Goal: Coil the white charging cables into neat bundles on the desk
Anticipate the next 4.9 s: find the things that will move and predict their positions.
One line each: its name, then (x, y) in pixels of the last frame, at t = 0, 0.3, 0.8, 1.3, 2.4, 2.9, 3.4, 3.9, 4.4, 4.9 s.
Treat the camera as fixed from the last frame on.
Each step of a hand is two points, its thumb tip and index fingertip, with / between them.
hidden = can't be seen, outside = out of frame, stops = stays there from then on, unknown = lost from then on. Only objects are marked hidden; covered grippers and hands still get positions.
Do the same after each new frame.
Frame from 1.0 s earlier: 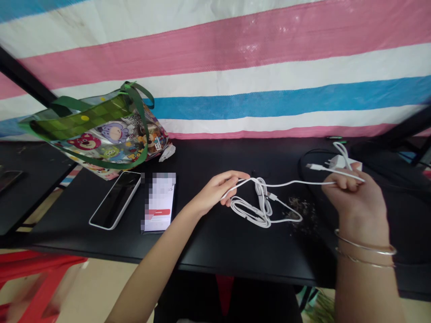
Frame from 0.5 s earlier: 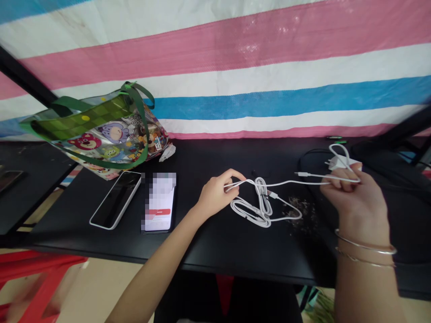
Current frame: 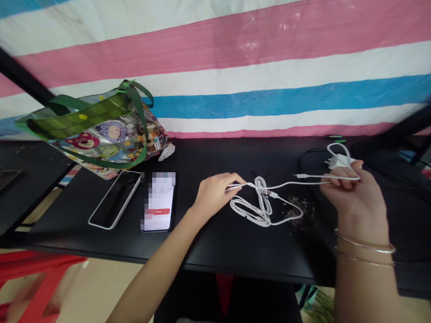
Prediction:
white charging cable: (288, 183) (286, 182) (282, 186) (278, 177) (276, 180) (275, 181) (272, 183) stops
left hand: (238, 188)/(243, 187) (238, 184)/(239, 185) (232, 173)/(240, 187) (224, 164)/(235, 177) (229, 170)/(236, 179) (230, 176)/(235, 176) (238, 186)/(246, 181) (243, 194)/(250, 196) (243, 195)/(250, 198) (246, 197)/(252, 197)
right hand: (344, 166)/(361, 168) (339, 166)/(354, 169) (332, 168)/(351, 168) (329, 166)/(350, 167) (319, 166)/(334, 163) (302, 161)/(321, 161) (288, 157)/(304, 165) (287, 158)/(304, 167) (286, 159)/(303, 168) (283, 158)/(299, 169)

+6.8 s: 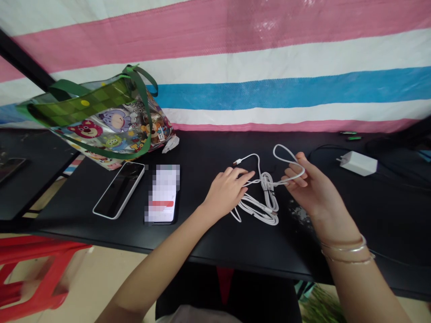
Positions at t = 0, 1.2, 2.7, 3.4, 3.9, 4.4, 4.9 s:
white charging cable: (274, 183) (271, 176) (248, 162) (249, 163) (245, 165) (246, 167) (243, 169)
left hand: (244, 186)/(253, 174) (254, 186)/(259, 173) (237, 165)/(236, 147) (252, 178)/(264, 161) (258, 181)/(267, 169) (251, 179)/(264, 170) (239, 179)/(259, 165)
right hand: (288, 153)/(301, 164) (291, 154)/(305, 159) (268, 165)/(274, 168) (257, 171)/(260, 170) (259, 170)/(261, 169) (258, 171)/(262, 167) (255, 173)/(259, 168)

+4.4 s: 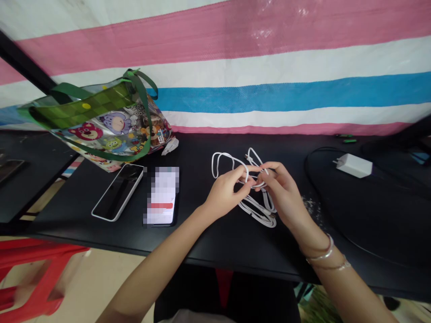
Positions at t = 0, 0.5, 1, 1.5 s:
left hand: (250, 181)/(262, 172) (238, 181)/(258, 167) (241, 185)/(257, 166) (238, 181)/(251, 164)

